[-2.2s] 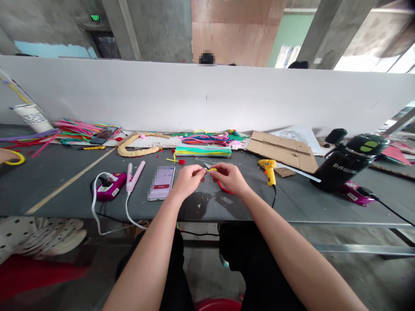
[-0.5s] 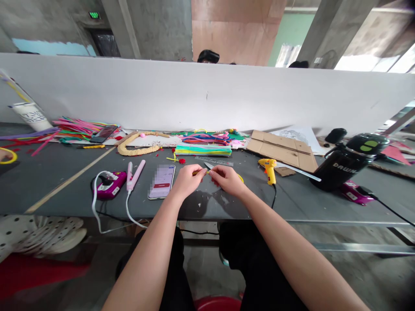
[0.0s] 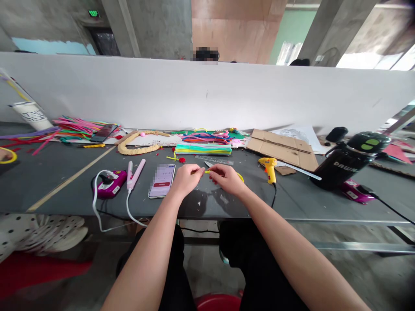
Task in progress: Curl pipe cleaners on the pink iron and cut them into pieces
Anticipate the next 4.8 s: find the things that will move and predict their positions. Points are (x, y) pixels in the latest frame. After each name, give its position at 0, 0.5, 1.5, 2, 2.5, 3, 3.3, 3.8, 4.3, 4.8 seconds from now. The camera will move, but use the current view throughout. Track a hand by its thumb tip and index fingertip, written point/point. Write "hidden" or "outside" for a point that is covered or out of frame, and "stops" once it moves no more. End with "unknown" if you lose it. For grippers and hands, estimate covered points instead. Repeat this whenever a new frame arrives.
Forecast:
left hand: (205, 169)/(199, 179) (206, 169)/(200, 179) (209, 170)/(204, 181) (210, 174)/(209, 181) (208, 172)/(207, 179) stops
right hand: (209, 173)/(207, 173) (211, 175)/(207, 176) (210, 170)/(210, 174) (211, 170)/(211, 174) (212, 167)/(213, 172) (213, 166)/(215, 170) (215, 163)/(216, 169) (215, 165)/(218, 174) (214, 165)/(216, 171) (213, 170)/(214, 169)

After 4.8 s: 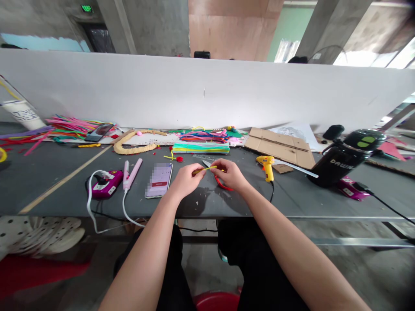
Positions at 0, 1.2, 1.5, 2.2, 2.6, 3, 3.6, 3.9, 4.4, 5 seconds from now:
short yellow pipe cleaner piece: (209, 168) (206, 172) (207, 175) (195, 170) (187, 160) stops
blue pipe cleaner: hidden hidden hidden hidden hidden hidden (204, 120) (209, 110) (230, 96) (188, 142)
red and yellow scissors: (213, 170) (213, 170) (213, 170) (220, 173) (237, 171) stops
left hand: (206, 171)/(206, 176) (202, 176)/(205, 179) (200, 180)/(204, 182) (193, 173)/(193, 177) (181, 150)/(186, 145) (215, 191)/(222, 190) (222, 209)/(228, 206) (224, 208)/(229, 208) (225, 208)/(229, 209) (182, 149)/(185, 150)
right hand: (211, 169)/(211, 168) (211, 171)/(209, 170) (213, 172)/(210, 173) (230, 184)/(229, 177) (236, 163)/(234, 161) (216, 140)/(213, 139) (208, 130)/(204, 129) (208, 122)/(207, 121) (218, 104)/(219, 102) (192, 146)/(192, 145)

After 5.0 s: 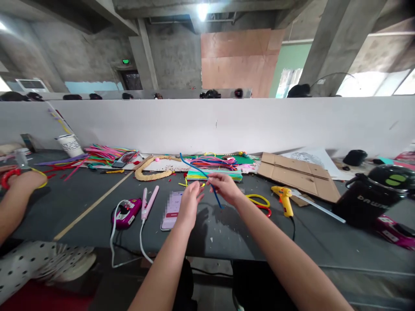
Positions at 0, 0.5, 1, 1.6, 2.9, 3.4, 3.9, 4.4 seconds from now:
blue pipe cleaner: (205, 175) (189, 207) (207, 196) (210, 191) (204, 188) (207, 183) (213, 184) (202, 185)
pink flat iron: (147, 205) (147, 205) (147, 205) (149, 202) (206, 194) (174, 187) (204, 192) (202, 191)
left hand: (200, 184)/(202, 183) (173, 184)/(177, 185) (196, 187)/(204, 187) (154, 208)/(146, 205) (204, 206)/(205, 210) (175, 195)/(178, 198) (204, 204)/(206, 205) (204, 201)/(204, 205)
right hand: (209, 180)/(208, 177) (215, 216)/(219, 224) (222, 197)/(221, 188) (220, 198)/(222, 206) (216, 195)/(219, 205) (227, 189)/(225, 197) (224, 188)/(221, 194) (220, 193)/(219, 200)

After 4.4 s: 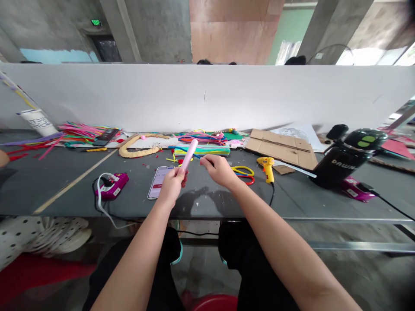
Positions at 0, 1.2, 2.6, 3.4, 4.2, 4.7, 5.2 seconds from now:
blue pipe cleaner: (184, 151) (179, 151) (209, 142) (216, 144) (231, 152) (210, 151) (191, 155)
pink flat iron: (186, 161) (160, 154) (152, 153) (193, 161) (191, 161) (181, 159) (165, 160)
left hand: (187, 168)/(187, 173) (163, 159)/(165, 164) (157, 157)/(161, 160) (194, 169)/(196, 171) (192, 168)/(193, 172) (183, 167)/(185, 171) (169, 163)/(172, 167)
right hand: (202, 159)/(202, 167) (208, 156)/(209, 164) (216, 152)/(216, 158) (215, 150)/(217, 146) (212, 150)/(215, 151) (216, 147)/(218, 157) (218, 154)/(218, 156)

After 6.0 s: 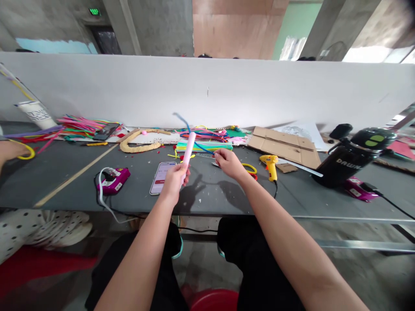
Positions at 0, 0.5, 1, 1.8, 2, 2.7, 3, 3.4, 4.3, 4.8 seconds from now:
blue pipe cleaner: (196, 143) (191, 139) (190, 142) (210, 136) (202, 148) (216, 140) (207, 139) (200, 142) (218, 164) (224, 165)
pink flat iron: (187, 155) (189, 158) (159, 151) (192, 158) (192, 157) (125, 152) (135, 169) (138, 169) (135, 173) (135, 173)
left hand: (188, 164)/(190, 167) (190, 165)/(192, 170) (161, 155)/(167, 160) (190, 165)/(194, 169) (192, 163)/(195, 169) (129, 156)/(136, 159) (140, 174)/(134, 177) (144, 171)/(142, 167) (218, 169)/(216, 179) (213, 178)/(214, 187)
right hand: (215, 155)/(214, 159) (210, 156)/(211, 161) (218, 151)/(217, 155) (217, 150)/(218, 153) (211, 154)/(210, 158) (223, 151)/(223, 154) (221, 151)/(221, 155) (216, 153)/(216, 157) (227, 144)/(227, 152) (239, 143)/(238, 149)

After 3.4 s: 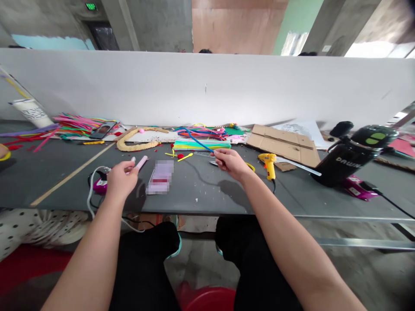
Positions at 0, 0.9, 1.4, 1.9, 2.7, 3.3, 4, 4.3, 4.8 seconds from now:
blue pipe cleaner: (196, 141) (214, 163) (221, 164) (219, 171) (205, 174) (203, 173) (188, 190) (189, 195) (214, 164)
left hand: (140, 170)/(138, 166) (214, 168)/(213, 179) (210, 177)/(211, 186) (207, 186)/(205, 196) (199, 176)/(200, 183) (205, 174)/(205, 171) (213, 163)/(216, 164) (219, 166)/(219, 166) (219, 166)/(220, 166)
right hand: (213, 152)/(213, 156) (223, 142)/(224, 151) (237, 141)/(235, 147) (232, 143)/(231, 149) (211, 159)/(212, 163) (210, 159)/(211, 165) (216, 154)/(215, 159) (217, 155)/(217, 161) (223, 157)/(220, 155)

